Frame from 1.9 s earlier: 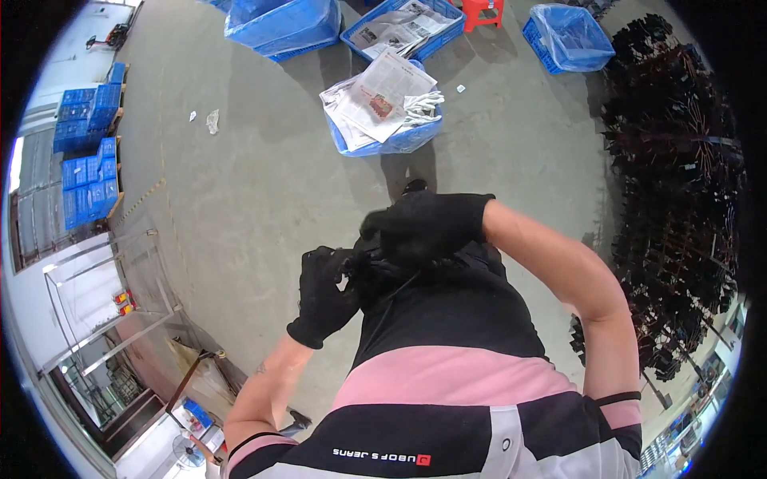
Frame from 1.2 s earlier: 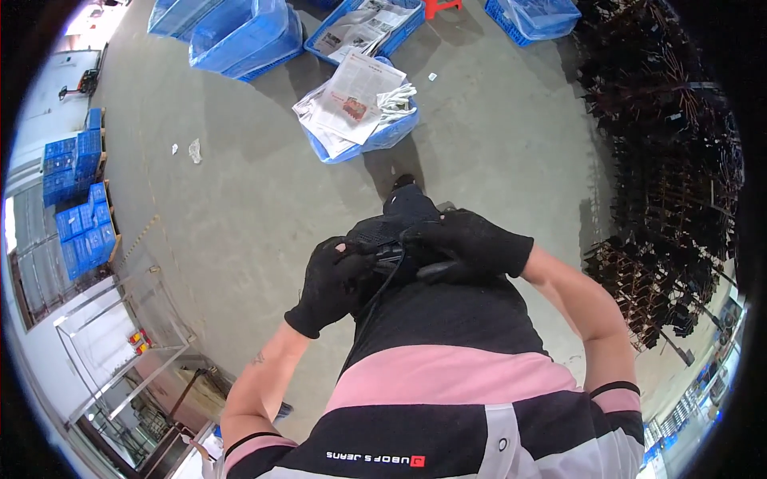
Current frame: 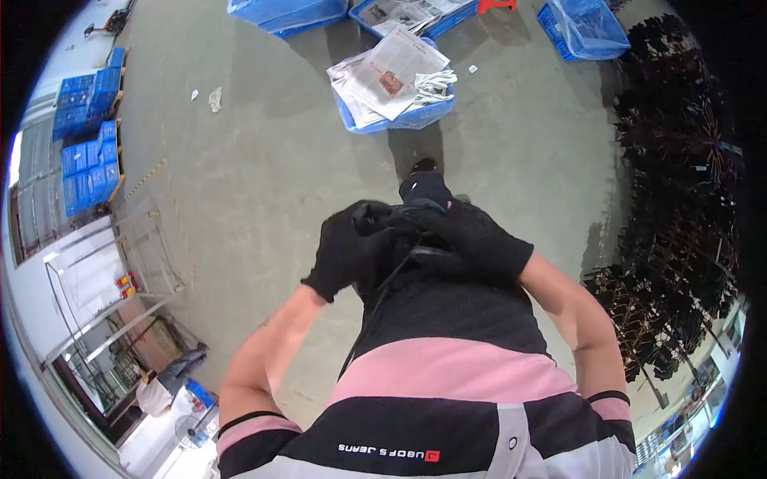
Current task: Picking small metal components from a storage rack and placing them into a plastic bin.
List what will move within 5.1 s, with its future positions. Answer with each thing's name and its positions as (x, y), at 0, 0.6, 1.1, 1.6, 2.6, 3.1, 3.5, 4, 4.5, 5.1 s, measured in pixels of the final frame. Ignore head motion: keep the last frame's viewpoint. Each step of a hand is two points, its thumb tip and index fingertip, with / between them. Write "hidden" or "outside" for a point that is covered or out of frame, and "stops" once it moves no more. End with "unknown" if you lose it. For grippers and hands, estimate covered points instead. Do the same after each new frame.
left hand: (393, 233)/(389, 216) (354, 274)/(353, 256) (362, 258)/(357, 240) (356, 278)/(361, 261) (361, 235)/(370, 228) (378, 226)/(386, 218) (376, 223)/(382, 219) (379, 253)/(375, 236) (368, 261)/(368, 254) (356, 268)/(354, 263)
right hand: (428, 252)/(406, 224) (434, 253)/(407, 233) (440, 246)/(416, 227) (445, 247)/(419, 227) (428, 254)/(407, 235) (439, 250)/(419, 221) (431, 213)/(414, 186) (392, 231)/(380, 226) (387, 226)/(388, 217) (403, 241)/(391, 221)

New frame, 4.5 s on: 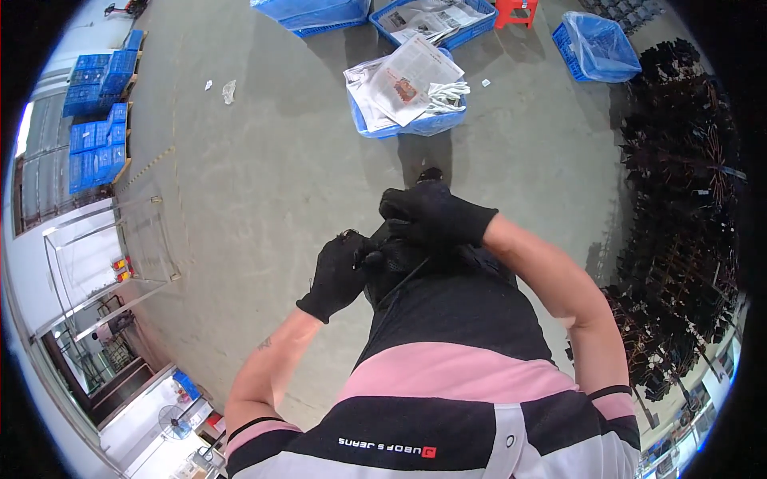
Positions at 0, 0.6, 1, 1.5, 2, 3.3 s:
left hand: (374, 257)/(374, 250) (360, 264)/(359, 259) (378, 255)/(372, 247) (374, 246)/(372, 232) (441, 205)/(445, 205) (540, 24)/(539, 26)
right hand: (396, 223)/(397, 214) (411, 238)/(400, 218) (420, 227)/(411, 205) (480, 224)/(473, 207) (488, 247)/(481, 231) (622, 65)/(623, 71)

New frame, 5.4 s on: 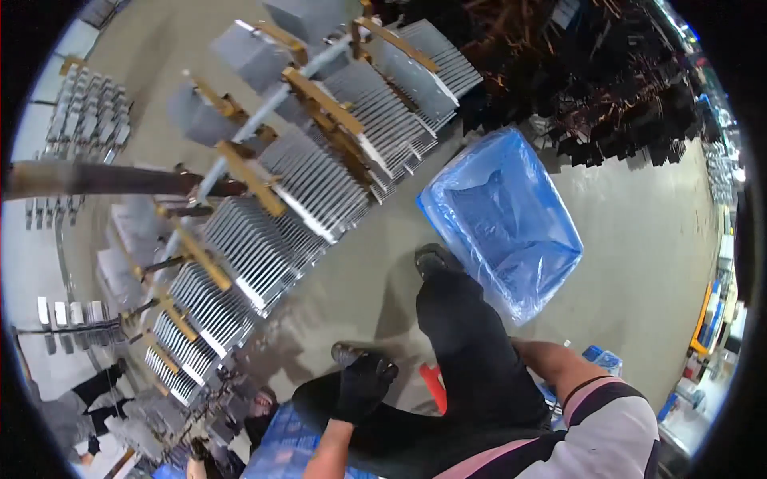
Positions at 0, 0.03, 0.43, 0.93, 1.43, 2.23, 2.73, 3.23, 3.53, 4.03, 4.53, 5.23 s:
blue plastic bin with clear liner: (501, 224) (501, 224) (501, 224) (511, 218) (510, 225) (510, 225) (510, 225) (510, 225) (510, 225) (508, 222) (507, 227) (523, 232)
red plastic stool: (435, 388) (436, 385) (416, 360) hidden hidden hidden (494, 333) stops
finned aluminum heat sink: (428, 66) (428, 66) (428, 66) (428, 66) (413, 85) (478, 94) (495, 201) (477, 179) (479, 182) (483, 172) (488, 173) hidden
left hand: (393, 373)/(393, 366) (395, 367)/(393, 360) (390, 341)/(385, 333) (407, 345)/(407, 331) (416, 70)/(432, 36) (465, 184)/(500, 135) (372, 333)/(363, 318) (365, 335)/(358, 317) (411, 229)/(412, 226) (458, 245)/(453, 237) (447, 245)/(447, 242) (439, 275)/(427, 248)
right hand: (501, 350)/(496, 346) (506, 353)/(501, 349) (468, 329)/(462, 326) (482, 295)/(472, 294) (430, 58)/(410, 47) (529, 109)/(492, 101) (496, 217)/(504, 198) (481, 189)/(490, 174) (485, 196)/(493, 179) (490, 183)/(496, 167) (498, 183)/(498, 169) (500, 167)/(512, 146)

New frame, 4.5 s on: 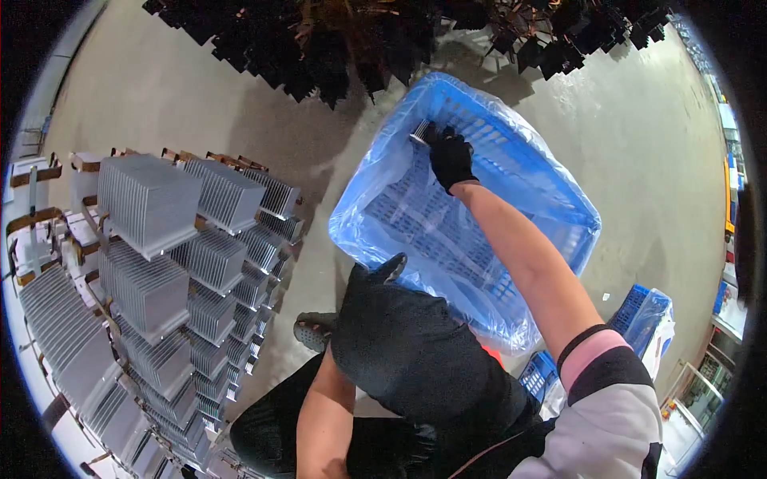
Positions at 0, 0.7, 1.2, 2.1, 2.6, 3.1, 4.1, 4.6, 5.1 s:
blue plastic bin with clear liner: (464, 210) (485, 225) stops
finned aluminum heat sink: (147, 201) (147, 201) (149, 176) (292, 351) (429, 165) (403, 156) (410, 156) stops
finned aluminum heat sink: (66, 335) (66, 335) (66, 335) (66, 335) (66, 335) (66, 335) (66, 335) (94, 366) (81, 371)
left hand: (389, 265)/(392, 256) (293, 425)/(251, 403) (60, 337)/(52, 313) outside/(233, 445) (260, 405)/(227, 385) (295, 389)/(278, 372) (126, 478)/(96, 471) (89, 392)/(65, 362) outside/(123, 470)
right hand: (437, 143)/(430, 124) (383, 150)/(383, 103) (90, 291)/(61, 260) outside/(319, 422) (443, 194)/(443, 159) (407, 174)/(403, 148) (184, 423)/(129, 362) (103, 355)/(91, 325) (92, 377)/(72, 335)

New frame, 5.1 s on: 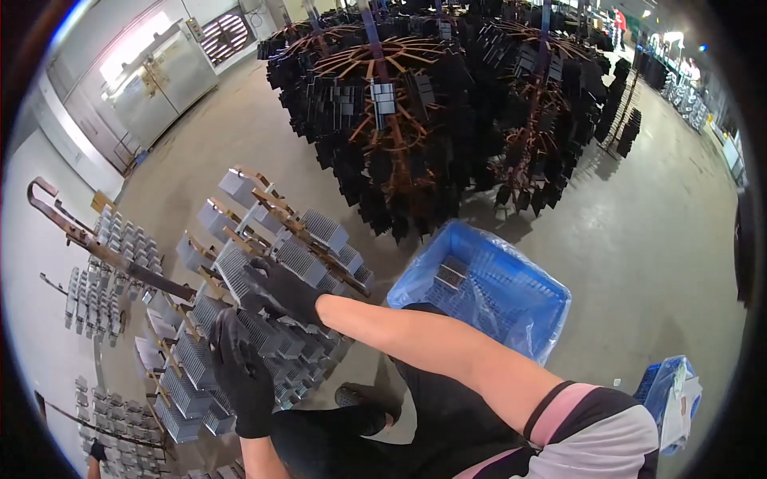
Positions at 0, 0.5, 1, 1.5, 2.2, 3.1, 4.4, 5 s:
finned aluminum heat sink: (241, 274) (307, 359) (434, 291) (438, 290) (442, 283) hidden hidden (436, 288)
finned aluminum heat sink: (211, 316) (211, 316) (211, 316) (211, 316) (211, 316) (221, 316) (446, 275) (428, 297)
left hand: (245, 344)/(230, 317) (284, 374)/(257, 345) (314, 364)/(299, 346) (318, 390)/(304, 377) (330, 383)/(320, 372) (206, 327)/(204, 306) (301, 375)/(285, 356) (317, 385)/(307, 375)
right hand: (247, 281)/(244, 261) (336, 371)/(316, 346) (445, 295)/(450, 261) (441, 300)/(438, 283) (449, 286)/(442, 274) (237, 328)/(224, 309) (450, 297)/(451, 271) (432, 306)/(424, 295)

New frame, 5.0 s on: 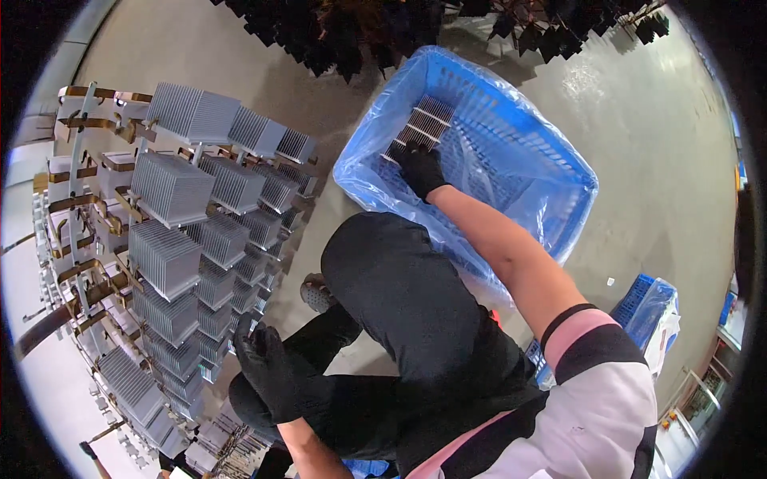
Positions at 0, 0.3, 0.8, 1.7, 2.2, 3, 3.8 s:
finned aluminum heat sink: (129, 383) (129, 383) (129, 383) (130, 376) (249, 414) (386, 177) (379, 174)
left hand: (267, 331)/(251, 318) (267, 341)/(247, 326) (154, 436)/(129, 434) (134, 416)/(105, 403) (242, 436)/(200, 405) (218, 367)/(196, 362) (241, 363)/(219, 355)
right hand: (406, 164)/(393, 148) (405, 168)/(389, 147) (209, 367)/(161, 335) (157, 356)/(134, 354) (290, 458)/(218, 389) (389, 191)/(391, 169) (380, 173)/(379, 166)

